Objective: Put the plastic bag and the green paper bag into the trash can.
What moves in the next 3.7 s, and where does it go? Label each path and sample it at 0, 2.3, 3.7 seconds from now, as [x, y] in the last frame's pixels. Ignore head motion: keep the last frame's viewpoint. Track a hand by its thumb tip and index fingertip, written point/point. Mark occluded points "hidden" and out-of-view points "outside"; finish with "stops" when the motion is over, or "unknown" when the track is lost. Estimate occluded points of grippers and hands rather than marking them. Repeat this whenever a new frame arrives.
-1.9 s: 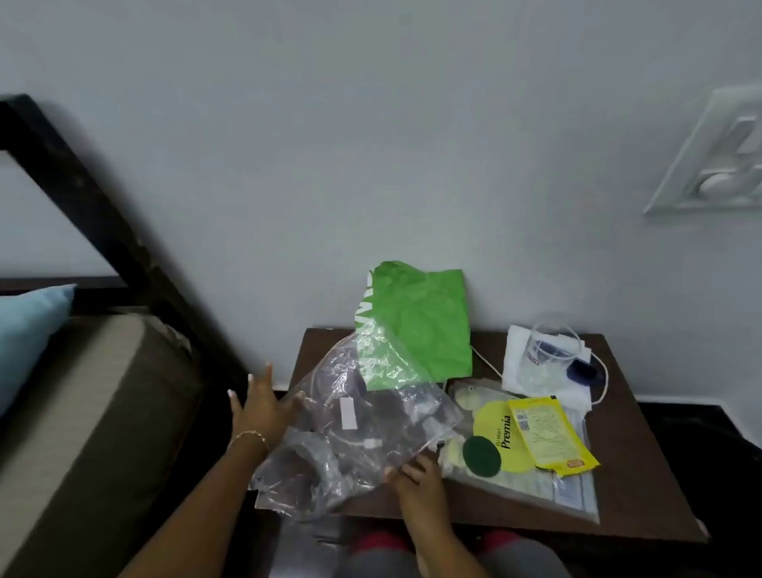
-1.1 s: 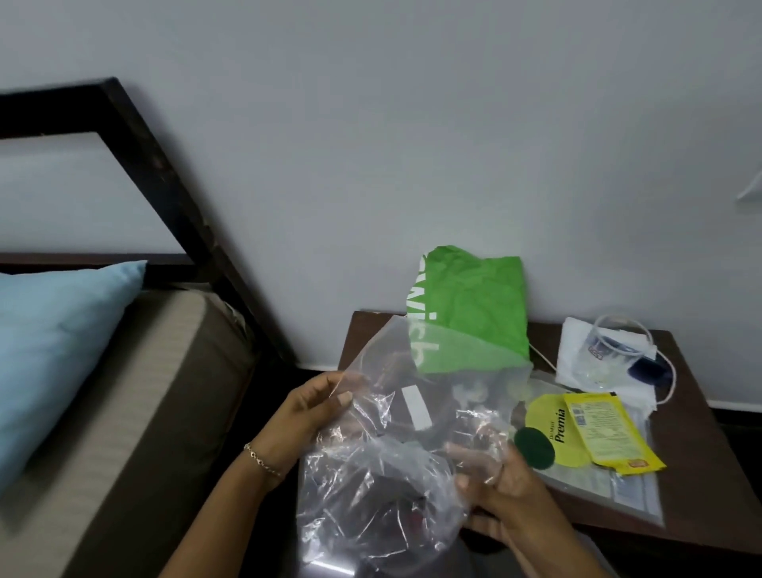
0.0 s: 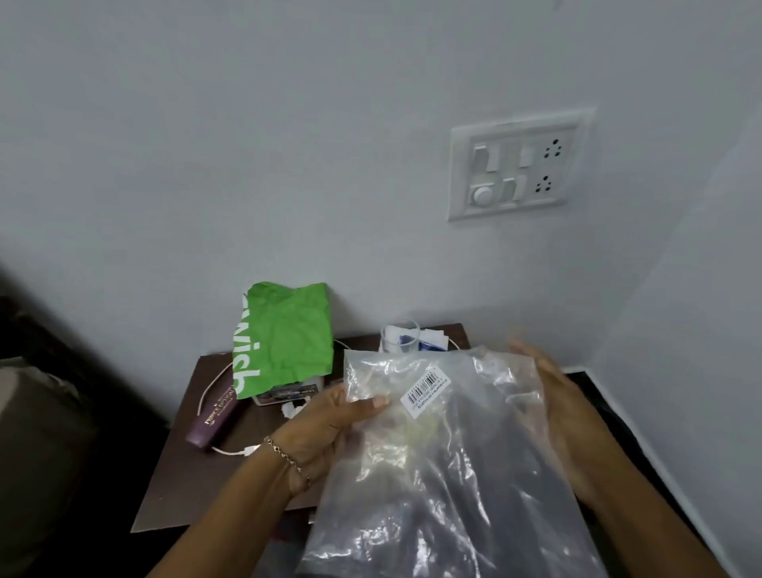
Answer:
clear plastic bag: [450, 471] hidden [569, 463]
green paper bag: [283, 336] [283, 336] [600, 389]
left hand: [390, 413]/[397, 411] [226, 366]/[222, 369] [502, 392]/[505, 383]
right hand: [536, 349]/[494, 346] [403, 333]/[398, 337] [627, 439]/[625, 431]

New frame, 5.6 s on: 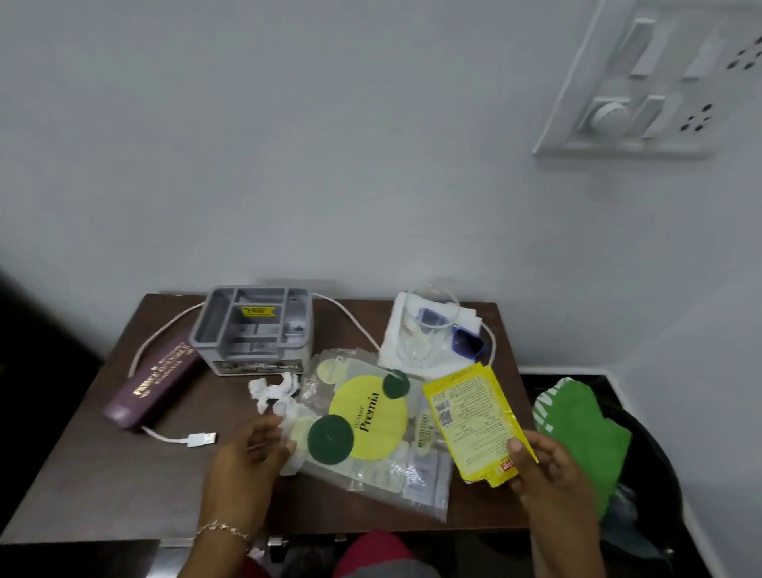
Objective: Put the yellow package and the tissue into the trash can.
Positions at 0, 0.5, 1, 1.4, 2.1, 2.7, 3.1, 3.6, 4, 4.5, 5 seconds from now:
yellow packet: [476, 424] [552, 463] [612, 494] stops
clear Premia bag with yellow and green circles: [370, 429] [370, 429] [379, 431] [384, 431] [416, 444] [608, 443] [582, 455] [595, 450] [603, 451] stops
crumpled white tissue: [286, 411] [286, 411] [286, 411] [286, 411] [286, 411] [286, 411] [286, 411] [286, 411] [286, 411] [302, 438] [302, 469]

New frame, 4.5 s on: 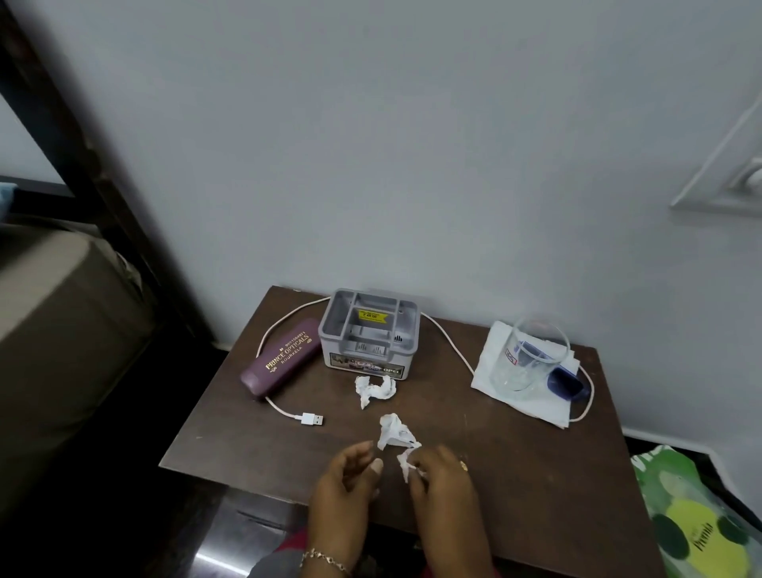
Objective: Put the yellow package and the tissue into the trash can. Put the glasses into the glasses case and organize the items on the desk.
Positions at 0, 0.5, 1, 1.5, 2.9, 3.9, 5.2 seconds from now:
crumpled white tissue: [400, 441] [405, 468] [397, 457] [360, 426] [521, 486] [701, 548] [701, 548]
crumpled white tissue: [375, 389] [375, 389] [375, 389] [375, 389] [525, 482] [709, 547] [709, 547]
left hand: [380, 465]/[377, 447] [404, 469]/[412, 457] [385, 453]/[392, 444] [358, 421]/[368, 409] [537, 493]/[552, 477] [700, 563]/[692, 518] [552, 387]/[527, 342]
right hand: [408, 477]/[400, 465] [415, 479]/[418, 435] [415, 458]/[404, 436] [361, 437]/[347, 434] [540, 496]/[546, 474] outside [525, 377]/[530, 343]

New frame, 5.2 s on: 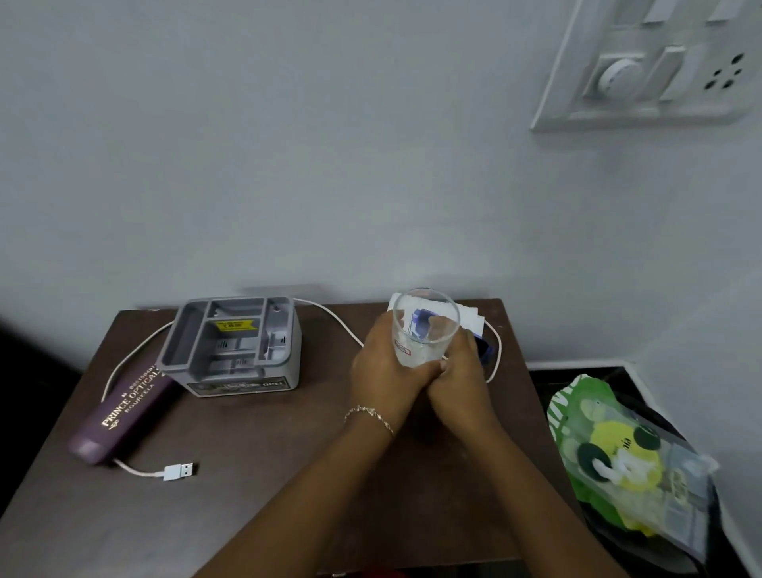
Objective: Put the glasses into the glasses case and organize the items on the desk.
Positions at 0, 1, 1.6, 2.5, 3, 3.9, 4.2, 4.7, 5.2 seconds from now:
clear drinking glass: [423, 329] [459, 429] stops
maroon glasses case: [125, 409] [125, 409] [125, 409] [125, 409] [139, 400] [294, 463] [292, 460] [305, 461] [305, 461]
left hand: [450, 364]/[418, 318] [490, 488]/[425, 412] [143, 382]/[127, 368] [77, 401]/[66, 382] [76, 437]/[95, 424] [187, 481]/[219, 456] [195, 480]/[191, 444] [356, 349]/[360, 343] [414, 319]/[419, 308]
right hand: [423, 358]/[427, 315] [459, 496]/[461, 414] [320, 428]/[320, 400] [201, 382]/[216, 359] [158, 362]/[179, 331] [320, 469]/[344, 436] [340, 482]/[359, 443] [536, 454]/[535, 436] [492, 346]/[494, 338]

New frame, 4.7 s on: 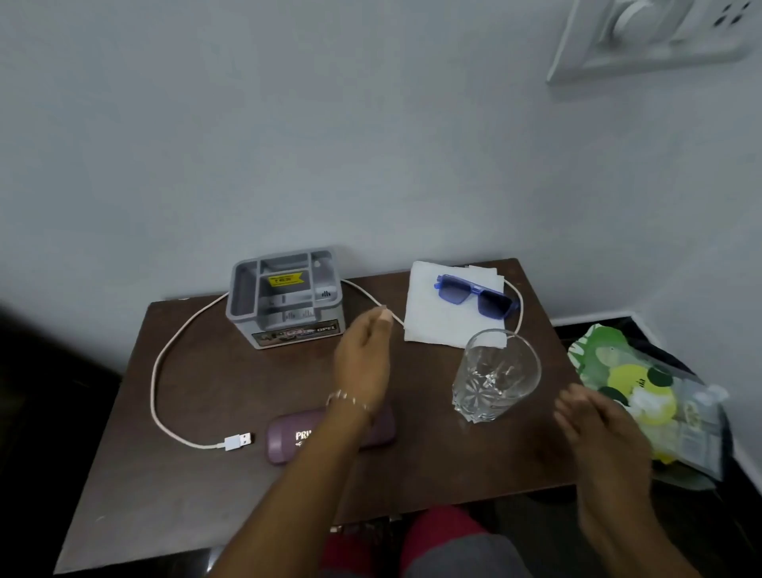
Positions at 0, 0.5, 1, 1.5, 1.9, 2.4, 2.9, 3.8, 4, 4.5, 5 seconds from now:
maroon glasses case: [327, 431] [327, 431] [327, 431] [327, 431] [327, 431] [327, 431] [345, 432] [341, 443] [350, 439] [352, 419] [354, 409]
blue sunglasses: [475, 297] [475, 295] [446, 216] [123, 431] [154, 511] [163, 502] stops
left hand: [392, 314]/[393, 309] [436, 286]/[438, 275] [380, 213]/[384, 201] [9, 472]/[66, 427] [91, 524]/[97, 504] [191, 492]/[181, 453] [326, 465]/[318, 402] [331, 485]/[317, 416] [327, 484]/[300, 411] [337, 477]/[285, 392] [312, 485]/[274, 403]
right hand: [571, 393]/[568, 378] [514, 304]/[514, 297] [511, 197]/[507, 188] [209, 391]/[191, 388] [207, 484]/[189, 493] [311, 455]/[305, 426] [370, 463]/[354, 435] [369, 467]/[351, 445] [406, 451]/[391, 403] [403, 394]/[406, 383] [406, 401]/[427, 370]

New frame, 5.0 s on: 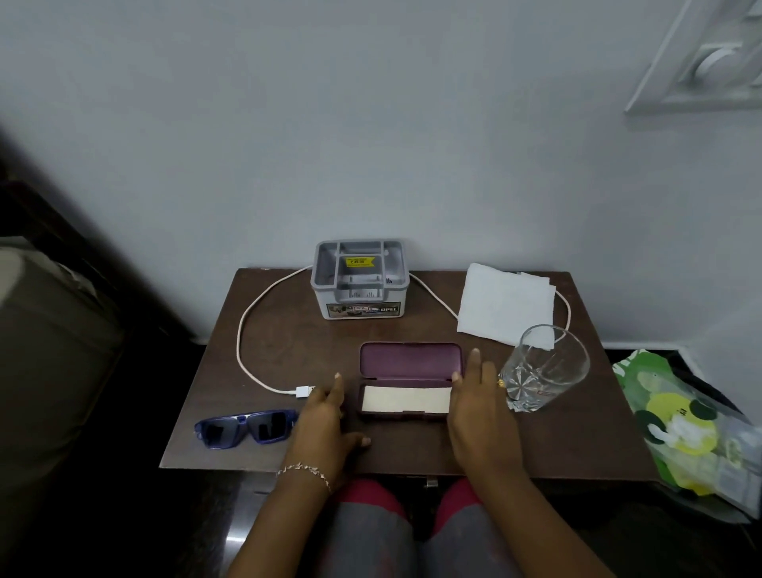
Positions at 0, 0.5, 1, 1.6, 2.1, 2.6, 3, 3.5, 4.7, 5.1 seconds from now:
maroon glasses case: [410, 381] [410, 381] [410, 381] [410, 381] [416, 382] [402, 395] [400, 394] [387, 384] [284, 329] [284, 329]
blue sunglasses: [246, 428] [248, 429] [285, 396] [410, 391] [413, 398] [401, 398] hidden hidden hidden hidden
left hand: [367, 439]/[340, 366] [183, 432]/[180, 417] [233, 396]/[233, 385] [368, 379]/[369, 378] [370, 392]/[362, 362] [346, 384]/[355, 361] [353, 385]/[354, 368] [340, 378]/[338, 357] [287, 352]/[281, 336] [313, 275]/[297, 271]
right hand: [456, 382]/[477, 358] [298, 424]/[304, 404] [333, 387]/[327, 374] [458, 391]/[445, 387] [469, 404]/[464, 379] [456, 403]/[451, 371] [440, 389]/[442, 379] [427, 391]/[434, 365] [365, 386]/[369, 354] [407, 291]/[423, 281]

